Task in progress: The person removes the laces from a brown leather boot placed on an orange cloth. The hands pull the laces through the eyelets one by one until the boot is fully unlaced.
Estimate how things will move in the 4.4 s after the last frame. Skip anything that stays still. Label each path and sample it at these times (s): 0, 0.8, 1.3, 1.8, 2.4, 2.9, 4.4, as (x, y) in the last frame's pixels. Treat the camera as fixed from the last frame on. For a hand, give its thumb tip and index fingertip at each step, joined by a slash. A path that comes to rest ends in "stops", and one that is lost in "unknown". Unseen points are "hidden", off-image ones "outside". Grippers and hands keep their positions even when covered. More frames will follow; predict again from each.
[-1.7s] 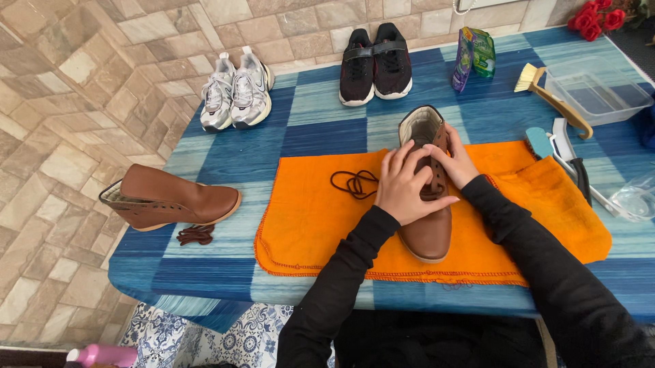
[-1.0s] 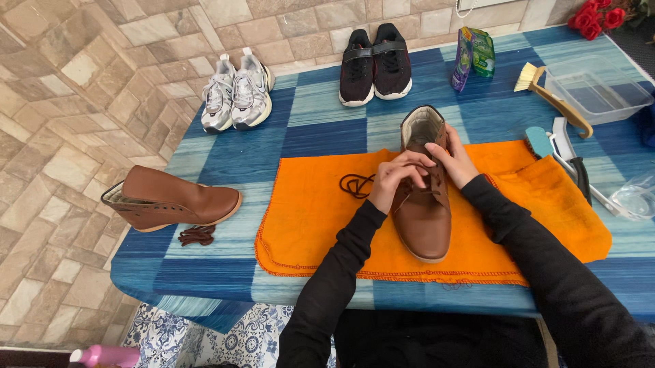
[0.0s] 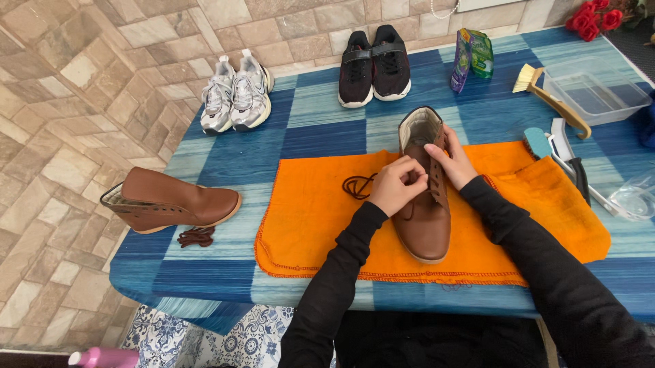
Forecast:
dark brown shoelace: (364, 186) (411, 187) (401, 189) (412, 187) (417, 187) (417, 188) (394, 222)
left hand: (426, 178)/(421, 181) (433, 185)/(426, 182) (410, 158)/(407, 172) (433, 192)/(418, 177) (428, 172)/(417, 175) (430, 183)/(424, 184) (438, 188)/(439, 182)

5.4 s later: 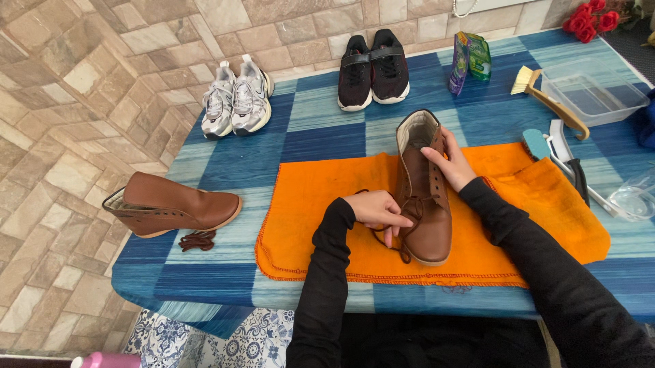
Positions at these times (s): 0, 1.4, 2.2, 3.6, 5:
dark brown shoelace: (401, 223) (390, 180) (374, 178) (364, 177) (383, 178)
left hand: (408, 226)/(396, 236) (407, 125)/(400, 132) (337, 141)/(331, 164) (413, 178)/(411, 175) (361, 145)/(352, 174)

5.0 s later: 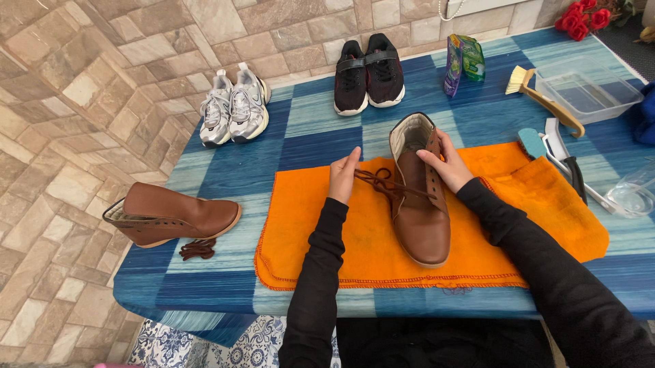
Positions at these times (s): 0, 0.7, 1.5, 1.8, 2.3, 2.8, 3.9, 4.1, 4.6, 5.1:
dark brown shoelace: (381, 181) (387, 184) (384, 191) (378, 189) (382, 195) (371, 193) (379, 195) (362, 203) (359, 199) (358, 196)
left hand: (358, 149)/(350, 177) (396, 192)/(387, 196) (387, 184)/(384, 189) (361, 164)/(348, 173) (392, 201)/(390, 201) (368, 169)/(362, 173) (393, 170)/(385, 174) (447, 210)/(425, 198) (405, 169)/(397, 188) (417, 205)/(403, 191)

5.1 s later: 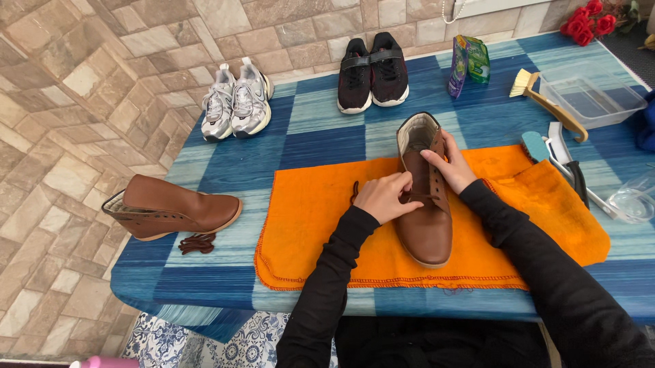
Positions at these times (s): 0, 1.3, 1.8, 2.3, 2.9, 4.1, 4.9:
dark brown shoelace: (360, 194) (361, 196) (373, 212) (367, 210) (360, 204) (366, 209) (369, 211)
left hand: (419, 205)/(406, 190) (414, 183)/(393, 196) (398, 173)/(377, 191) (363, 191)/(355, 199) (374, 204)/(379, 199) (375, 172)/(376, 185) (386, 176)/(382, 185)
right hand: (421, 148)/(432, 125) (421, 148)/(433, 125) (420, 148)/(432, 124) (421, 148)/(433, 124) (422, 149)/(434, 126) (389, 205)/(389, 178) (395, 194)/(392, 187)

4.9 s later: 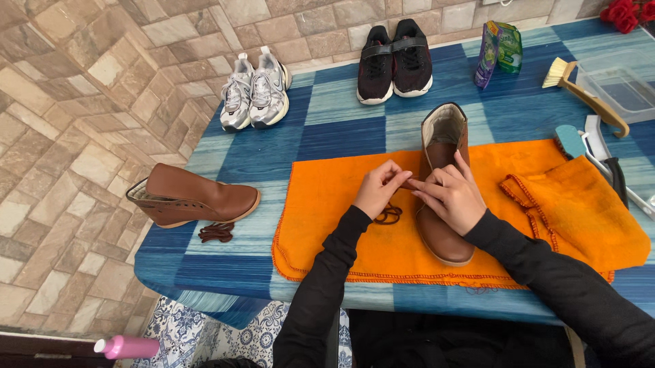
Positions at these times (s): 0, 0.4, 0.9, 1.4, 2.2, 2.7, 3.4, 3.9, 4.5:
dark brown shoelace: (389, 206) (390, 208) (391, 207) (392, 208) (369, 195) (397, 202) (387, 201) (402, 205) (399, 190)
left hand: (409, 171)/(403, 181) (410, 175)/(411, 183) (413, 179)/(415, 188) (416, 186)/(418, 188) (342, 143)/(343, 165) (414, 181)/(413, 202) (397, 170)/(398, 185) (426, 195)/(427, 201) (397, 177)/(390, 193)
right hand: (417, 190)/(414, 183) (423, 186)/(416, 165) (421, 187)/(417, 173) (422, 186)/(423, 183) (432, 177)/(432, 176) (416, 191)/(416, 182) (416, 194)/(420, 162) (438, 171)/(425, 174) (448, 174)/(439, 176)

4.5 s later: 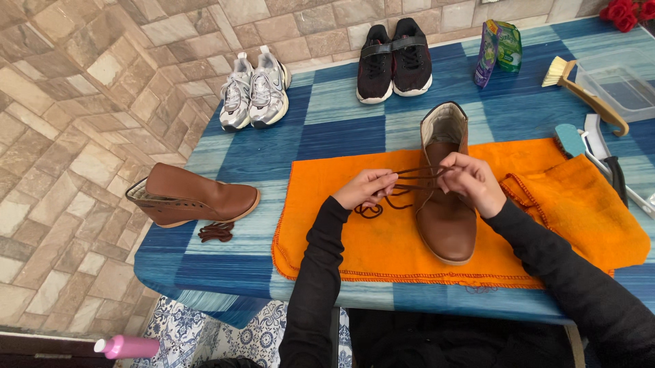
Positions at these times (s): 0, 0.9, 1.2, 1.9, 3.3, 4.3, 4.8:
dark brown shoelace: (397, 188) (402, 179) (401, 178) (407, 189) (409, 177) (404, 184) (395, 191)
left hand: (396, 175)/(389, 191) (362, 173)/(350, 187) (349, 169)/(345, 181) (375, 187)/(371, 177) (381, 180)/(382, 180) (391, 173)/(387, 190) (381, 165)/(378, 184)
right hand: (447, 172)/(437, 173) (455, 159)/(475, 178) (450, 170)/(471, 184) (460, 166)/(474, 180) (459, 155)/(460, 173) (419, 184)/(418, 161) (393, 166)/(395, 176)

